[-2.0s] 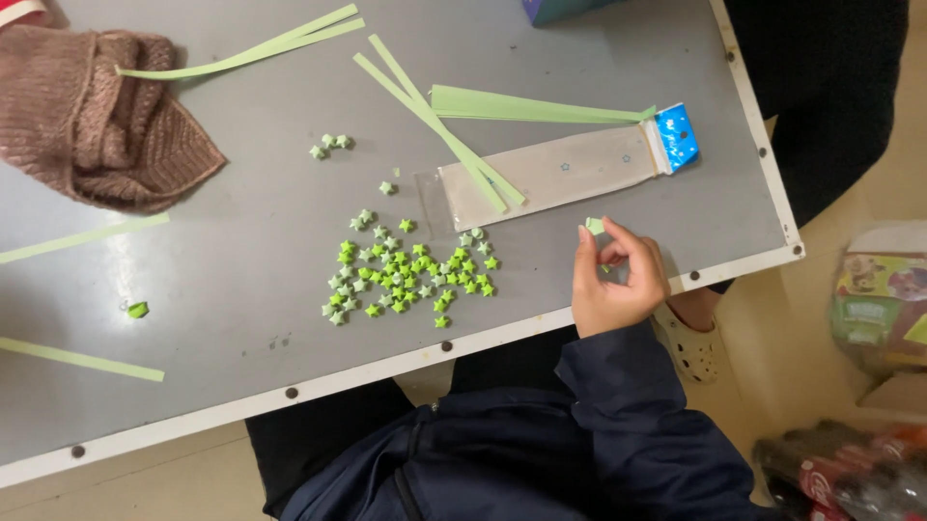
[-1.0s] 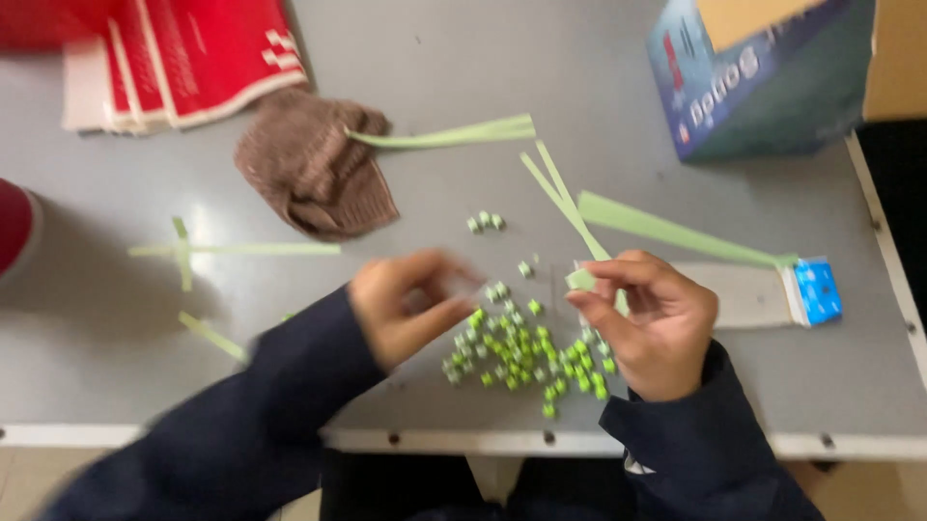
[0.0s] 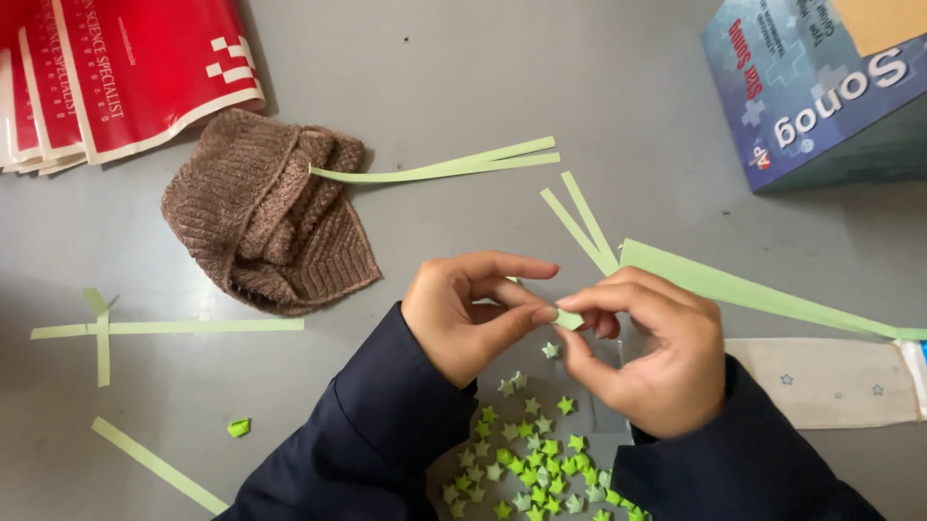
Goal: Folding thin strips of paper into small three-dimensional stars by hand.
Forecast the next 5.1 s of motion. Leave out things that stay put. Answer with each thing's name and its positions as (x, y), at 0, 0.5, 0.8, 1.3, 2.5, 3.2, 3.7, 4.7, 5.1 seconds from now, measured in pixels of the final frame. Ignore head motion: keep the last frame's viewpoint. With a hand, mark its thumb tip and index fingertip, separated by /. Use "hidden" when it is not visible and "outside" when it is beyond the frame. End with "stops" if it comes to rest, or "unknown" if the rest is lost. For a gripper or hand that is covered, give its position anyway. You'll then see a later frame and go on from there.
left hand: (550, 310)/(552, 273) (563, 320)/(562, 334) (559, 321)/(559, 336) (552, 315)/(557, 325) (544, 325)/(545, 326) (554, 328)/(544, 326) (551, 334)/(550, 319) (560, 349)/(551, 342) (561, 331)/(555, 330)
right hand: (565, 319)/(561, 307) (567, 329)/(571, 309) (561, 337)/(570, 313) (562, 327)/(571, 296) (550, 335)/(551, 303) (561, 343)/(561, 306) (569, 348)/(562, 312) (577, 355)/(563, 316) (573, 348)/(566, 313)

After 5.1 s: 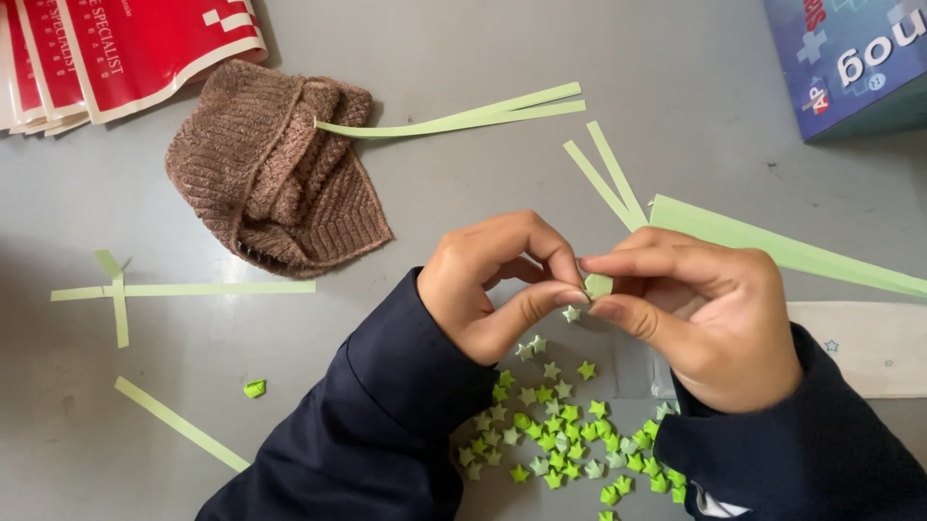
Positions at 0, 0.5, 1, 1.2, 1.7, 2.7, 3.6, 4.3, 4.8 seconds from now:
left hand: (580, 287)/(574, 287) (577, 279)/(571, 279) (580, 290)/(571, 284) (573, 295)/(563, 293) (582, 283)/(563, 292) (584, 280)/(574, 276) (571, 272)/(570, 237) (580, 290)/(565, 235) (568, 280)/(579, 238)
right hand: (592, 307)/(586, 270) (583, 293)/(593, 260) (576, 303)/(584, 267) (570, 310)/(580, 274) (579, 303)/(592, 270) (581, 291)/(596, 263) (583, 284)/(590, 250) (573, 294)/(575, 262) (592, 287)/(609, 263)

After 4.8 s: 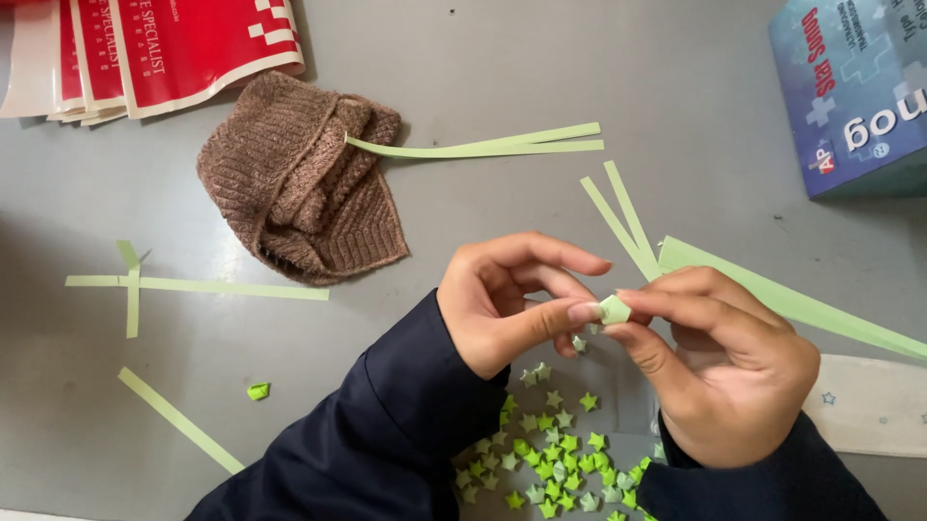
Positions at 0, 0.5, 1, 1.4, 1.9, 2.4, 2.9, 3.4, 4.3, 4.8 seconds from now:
left hand: (590, 310)/(601, 270) (595, 307)/(596, 261) (594, 307)/(595, 258) (593, 306)/(597, 255) (596, 293)/(599, 261) (586, 293)/(592, 294) (578, 289)/(590, 296) (575, 291)/(586, 297) (600, 312)/(605, 309) (599, 312)/(604, 313)

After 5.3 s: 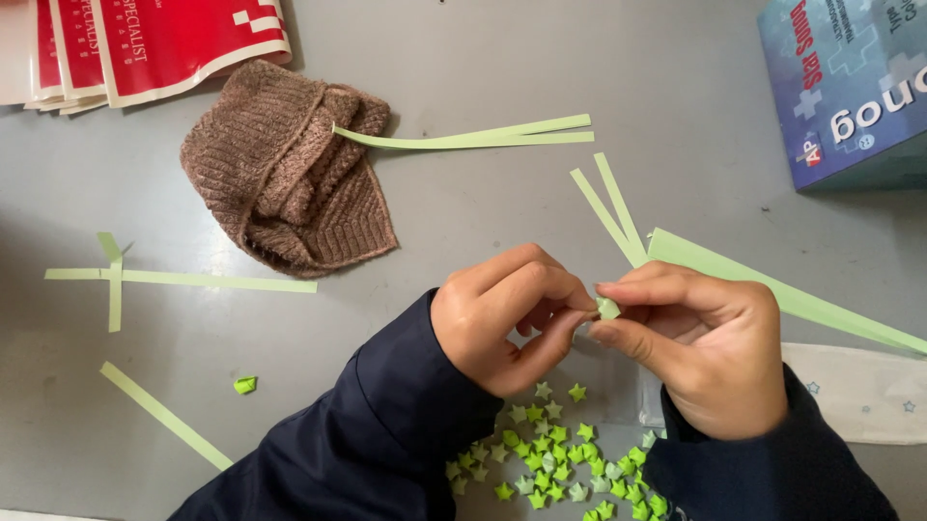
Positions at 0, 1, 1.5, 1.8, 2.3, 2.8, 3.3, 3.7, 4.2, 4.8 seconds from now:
pale green folded paper star: (607, 308) (620, 310) (608, 311) (615, 318) (622, 316) (616, 319) (618, 318) (597, 313) (536, 320) (536, 320)
pale green paper strip: (623, 210) (623, 210) (623, 210) (623, 210) (623, 210) (623, 210) (623, 210) (623, 210) (639, 252) (646, 269)
pale green paper strip: (607, 219) (607, 219) (607, 219) (607, 219) (607, 219) (607, 219) (607, 219) (607, 219) (635, 255) (642, 267)
left hand: (578, 306)/(579, 309) (593, 313)/(595, 310) (584, 312)/(582, 311) (590, 311)/(587, 315) (596, 318)/(600, 314) (589, 315)/(594, 320) (592, 316)/(593, 313) (615, 333)/(601, 317) (536, 321)/(520, 284) (555, 311)/(539, 281)
right hand: (593, 335)/(604, 299) (600, 339)/(619, 306) (590, 340)/(609, 307) (617, 343)/(617, 307) (605, 342)/(624, 311) (599, 346)/(619, 318) (592, 336)/(618, 308) (591, 313)/(600, 297) (649, 282)/(658, 248) (652, 293)/(659, 261)

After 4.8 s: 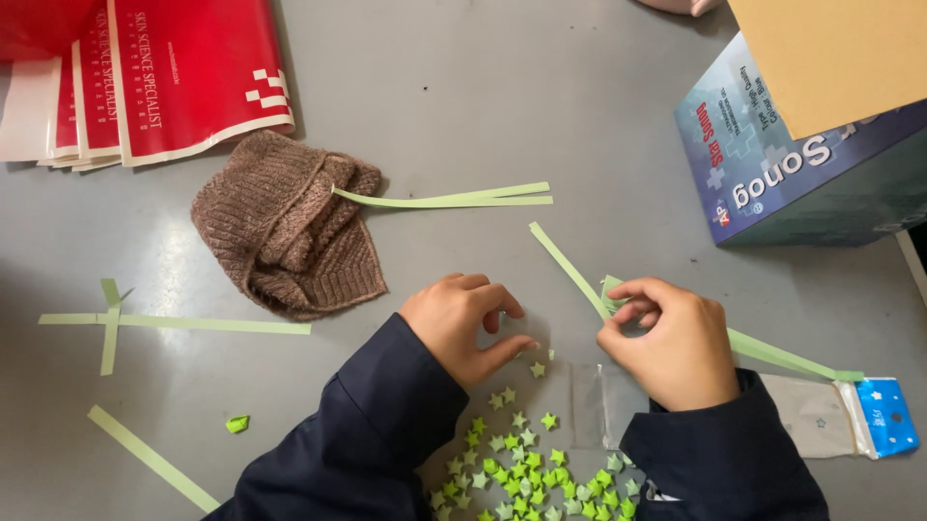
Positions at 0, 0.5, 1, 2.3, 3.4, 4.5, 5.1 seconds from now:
pale green paper strip: (601, 307) (581, 298) (543, 305) (498, 262) (454, 248) (533, 269) (562, 331)
pale green paper strip: (598, 305) (580, 298) (546, 310) (588, 301) stops
left hand: (528, 342)/(513, 317) (568, 339)/(555, 310) (551, 307)/(553, 321) (488, 256)/(497, 237) (526, 293)/(531, 294) (532, 297)/(537, 330) (545, 323)/(529, 357)
right hand: (607, 327)/(611, 300) (590, 327)/(593, 289) (560, 340)/(558, 316) (559, 342)/(549, 347) (559, 330)/(553, 324) (598, 316)/(585, 309) (558, 341)/(548, 342)

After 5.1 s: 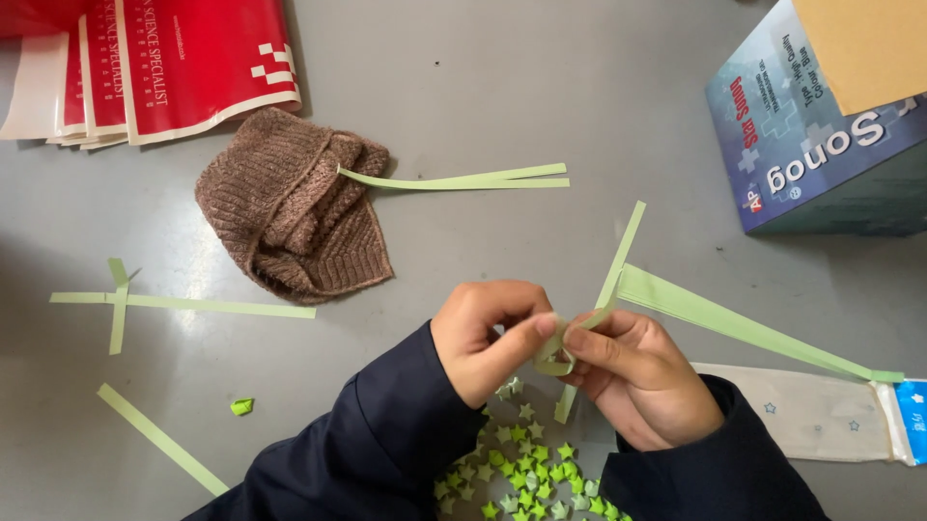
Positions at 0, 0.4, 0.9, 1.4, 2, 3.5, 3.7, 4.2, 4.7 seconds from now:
pale green paper strip: (577, 324) (610, 310) (608, 316) (612, 320) (628, 311) (648, 346) (626, 315) (641, 259) (605, 253)
left hand: (558, 316)/(539, 351) (565, 306)/(556, 316) (550, 284)/(542, 295) (553, 287)/(545, 296) (575, 312)/(563, 320) (568, 320)/(559, 342) (571, 333)/(561, 351) (575, 337)/(565, 345) (576, 345)/(559, 354)
right hand: (571, 333)/(561, 334) (576, 328)/(577, 328) (577, 327)/(572, 325) (576, 330)/(577, 322) (589, 330)/(589, 318) (581, 328)/(583, 317) (588, 319)/(589, 312) (592, 322)/(590, 309) (583, 324)/(587, 307)

